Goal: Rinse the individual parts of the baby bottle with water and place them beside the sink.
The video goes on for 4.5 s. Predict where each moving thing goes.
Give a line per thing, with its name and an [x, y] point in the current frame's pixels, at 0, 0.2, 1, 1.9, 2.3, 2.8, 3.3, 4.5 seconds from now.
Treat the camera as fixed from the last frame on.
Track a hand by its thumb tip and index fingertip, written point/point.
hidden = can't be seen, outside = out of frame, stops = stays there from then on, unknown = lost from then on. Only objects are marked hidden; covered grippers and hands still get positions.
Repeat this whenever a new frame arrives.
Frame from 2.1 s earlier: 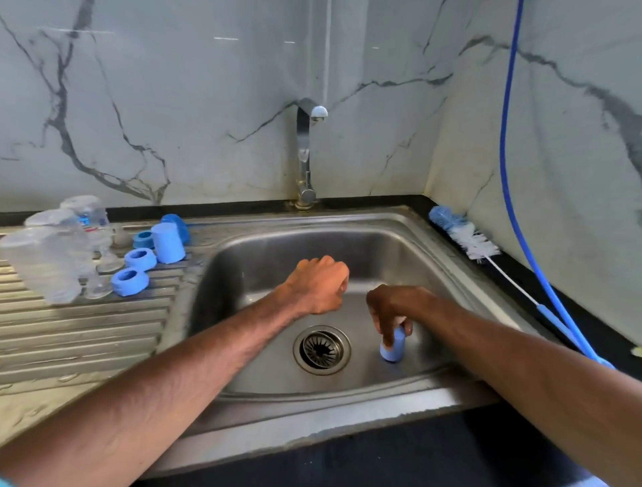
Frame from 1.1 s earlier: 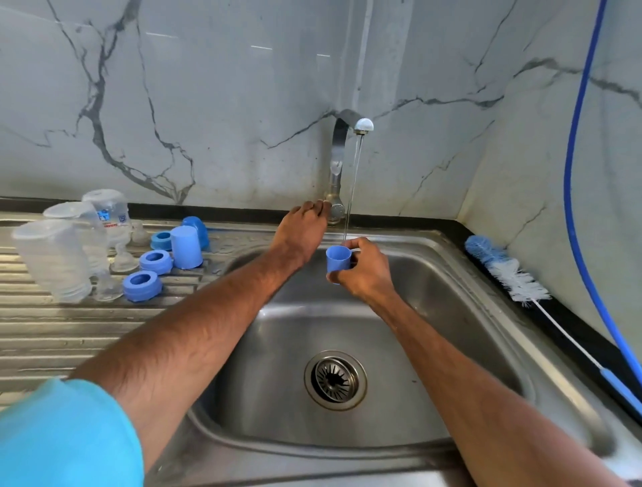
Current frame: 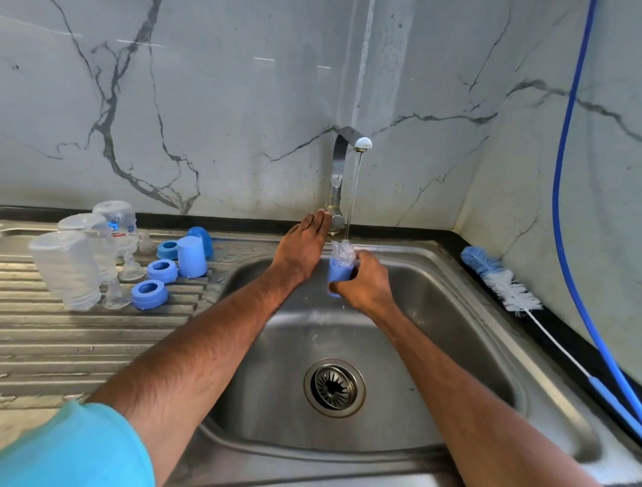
light blue bottle cap: [340, 273] [340, 276] [335, 278] [341, 269] [341, 271] [342, 265] [337, 266] [201, 277]
left hand: [307, 248]/[326, 207] [310, 257]/[326, 214] [345, 259]/[348, 270] [328, 289]/[326, 265] [318, 244]/[318, 234] [321, 219]/[329, 211] [341, 241]/[347, 251] [176, 244]/[188, 238]
right hand: [328, 287]/[345, 262] [327, 286]/[340, 260] [332, 265]/[332, 272] [339, 261]/[345, 263] [332, 266]/[344, 249] [331, 264]/[347, 245] [344, 260]/[332, 264] [191, 289]/[209, 285]

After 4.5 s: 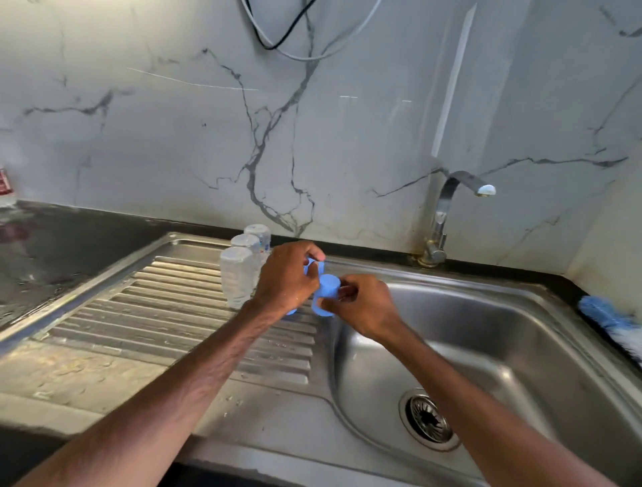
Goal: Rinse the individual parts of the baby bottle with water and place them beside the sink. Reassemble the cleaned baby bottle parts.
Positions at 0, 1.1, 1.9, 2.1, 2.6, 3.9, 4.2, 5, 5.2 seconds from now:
light blue bottle cap: [326, 294] [313, 300] [309, 291] stops
clear baby bottle with printed logo: [259, 238] [259, 238] [259, 238] [259, 238] [259, 238] [259, 238] [259, 238] [257, 231] [246, 221]
left hand: [312, 264]/[322, 260] [306, 271]/[315, 257] [393, 363]/[408, 357] [390, 339]/[395, 330] [339, 261]/[340, 257] [241, 258]/[218, 248] [244, 256]/[220, 246] [266, 227]/[256, 218] [257, 216]/[244, 207]
right hand: [322, 304]/[334, 302] [316, 303]/[330, 298] [423, 365]/[422, 367] [408, 340]/[403, 346] [357, 278]/[346, 273] [291, 266]/[285, 268] [282, 269]/[277, 273] [309, 217]/[304, 218] [308, 228]/[301, 225]

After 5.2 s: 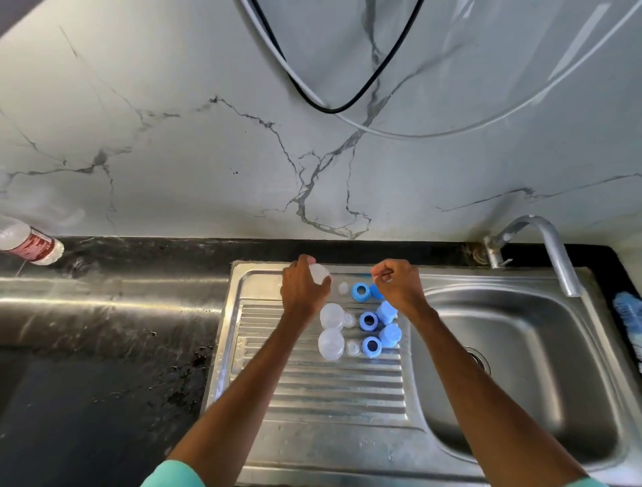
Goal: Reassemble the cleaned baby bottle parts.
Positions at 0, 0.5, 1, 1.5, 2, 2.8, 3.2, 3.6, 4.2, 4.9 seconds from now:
teal blue bottle collar ring: [361, 292] [356, 290] [375, 267] [396, 278] [385, 332] [401, 318] [402, 322] [399, 324] [400, 329] [379, 331]
clear silicone bottle nipple: [343, 288] [343, 288] [350, 282] [360, 274] [390, 319] [423, 313] [417, 318] [408, 326] [399, 336] [397, 340]
left hand: [330, 277]/[312, 262] [345, 283]/[327, 258] [346, 284]/[345, 272] [359, 273]/[356, 267] [379, 319]/[379, 313] [410, 340]/[402, 297] [408, 343]/[404, 300] [408, 342]/[402, 303] [399, 337]/[395, 312] [383, 343]/[392, 334]
right hand: [381, 281]/[373, 276] [355, 294]/[355, 278] [369, 271]/[379, 259] [407, 279]/[401, 266] [404, 322]/[387, 309] [435, 311]/[418, 312] [432, 318]/[428, 315] [419, 328]/[422, 323] [403, 335]/[409, 323] [399, 356]/[391, 327]

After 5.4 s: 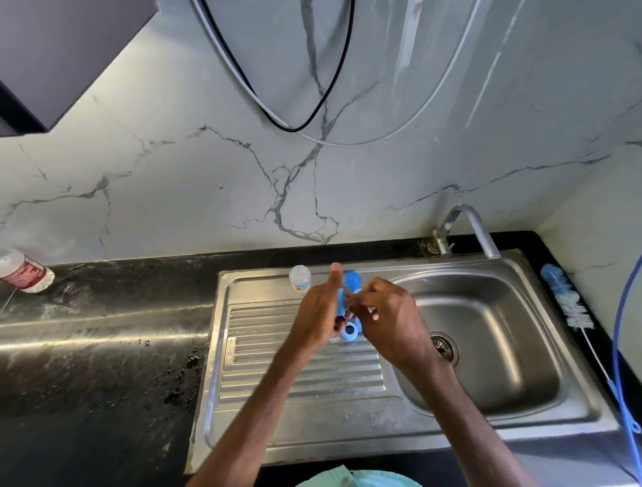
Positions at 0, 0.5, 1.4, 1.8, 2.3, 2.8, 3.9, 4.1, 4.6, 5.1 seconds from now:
clear baby bottle with printed logo: [300, 278] [300, 278] [300, 278] [300, 278] [300, 278] [300, 278] [291, 270] [304, 263] [333, 276] [331, 274]
teal blue bottle collar ring: [341, 301] [338, 298] hidden hidden hidden [338, 289] [352, 273] [356, 274] [361, 277] [362, 274]
clear silicone bottle nipple: [349, 300] [345, 297] hidden hidden hidden hidden [365, 280] [371, 279] [378, 283] [379, 278]
left hand: [340, 269]/[354, 309] [330, 278]/[341, 290] [329, 276]/[340, 294] [334, 283]/[341, 298] [327, 284]/[337, 294] [333, 252]/[347, 289] [303, 275]/[287, 258] [317, 266]/[299, 251] [331, 278]/[330, 266] [325, 269]/[327, 261]
right hand: [355, 301]/[348, 302] [349, 308]/[345, 300] [344, 300]/[342, 287] [344, 303]/[343, 291] [351, 302]/[344, 289] [334, 302]/[340, 280] [348, 285]/[355, 268] [352, 287]/[357, 265] [359, 287]/[362, 270] [360, 289]/[362, 261]

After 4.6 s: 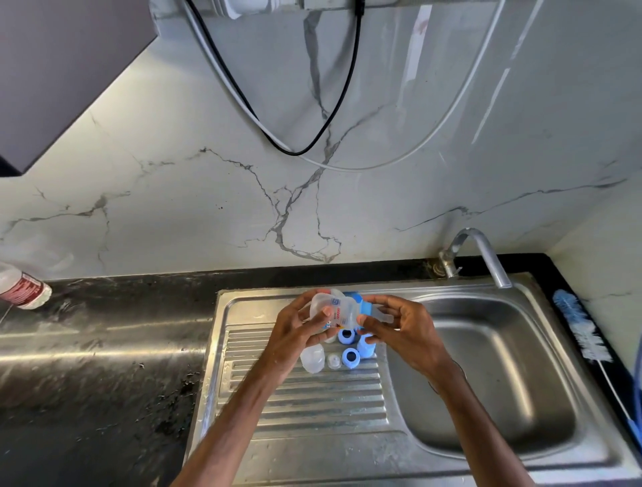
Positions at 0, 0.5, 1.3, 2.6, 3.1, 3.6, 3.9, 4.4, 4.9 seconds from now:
clear baby bottle with printed logo: [334, 308] [332, 308] [340, 309] [329, 318] [315, 299] [313, 301] [315, 298] [322, 295] [355, 280]
teal blue bottle collar ring: [364, 308] [365, 307] [373, 316] [357, 322] [334, 289] [334, 293] [340, 293] [346, 288] hidden
clear silicone bottle nipple: [381, 315] [382, 311] hidden hidden [344, 282] [346, 286] [353, 288] hidden hidden
deep blue bottle cap: [354, 298] [354, 298] [354, 298] [354, 298] [354, 299] [368, 277] [363, 278] [359, 285] [377, 269]
left hand: [331, 310]/[331, 296] [326, 302]/[328, 290] [339, 313]/[334, 287] [333, 332]/[327, 303] [320, 310]/[313, 283] [319, 314]/[314, 286] [320, 312]/[322, 282] [330, 309]/[329, 278] [337, 303]/[322, 264]
right hand: [362, 319]/[365, 300] [363, 323]/[365, 293] [369, 306]/[365, 302] [357, 321]/[353, 326] [347, 304]/[355, 292] [376, 277]/[376, 267] [369, 278]/[363, 263] [350, 294]/[349, 275] [367, 279]/[375, 265]

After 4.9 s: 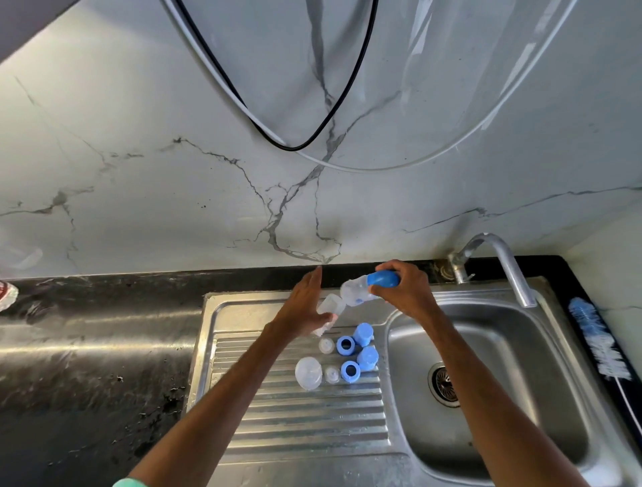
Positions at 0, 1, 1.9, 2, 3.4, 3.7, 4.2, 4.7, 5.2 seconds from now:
clear baby bottle with printed logo: [357, 291] [358, 306] stops
plain clear baby bottle: [328, 312] [307, 320] [303, 335] [303, 335] hidden [296, 331] hidden hidden hidden
deep blue bottle cap: [383, 279] [363, 295] stops
light blue bottle collar ring: [346, 345] [346, 345] [346, 345] [346, 345] [351, 331] [351, 333] [355, 335] [363, 337] [364, 354]
clear silicone bottle nipple: [326, 345] [326, 345] [326, 345] [326, 345] [329, 344] [328, 346] [330, 339] [362, 355] [373, 354]
left hand: [337, 315]/[321, 269] [320, 334]/[303, 304] [313, 352]/[303, 318] [313, 354]/[302, 318] [332, 345]/[328, 325] [331, 339]/[329, 322] [334, 336]/[328, 326] [357, 356]/[357, 348] [372, 357]/[366, 352]
right hand: [371, 290]/[380, 273] [356, 313]/[370, 280] [361, 334]/[360, 313] [360, 336]/[359, 316] [346, 328]/[352, 323] [352, 333]/[360, 326] [357, 334]/[362, 327] [373, 332]/[353, 331] [389, 359]/[383, 339]

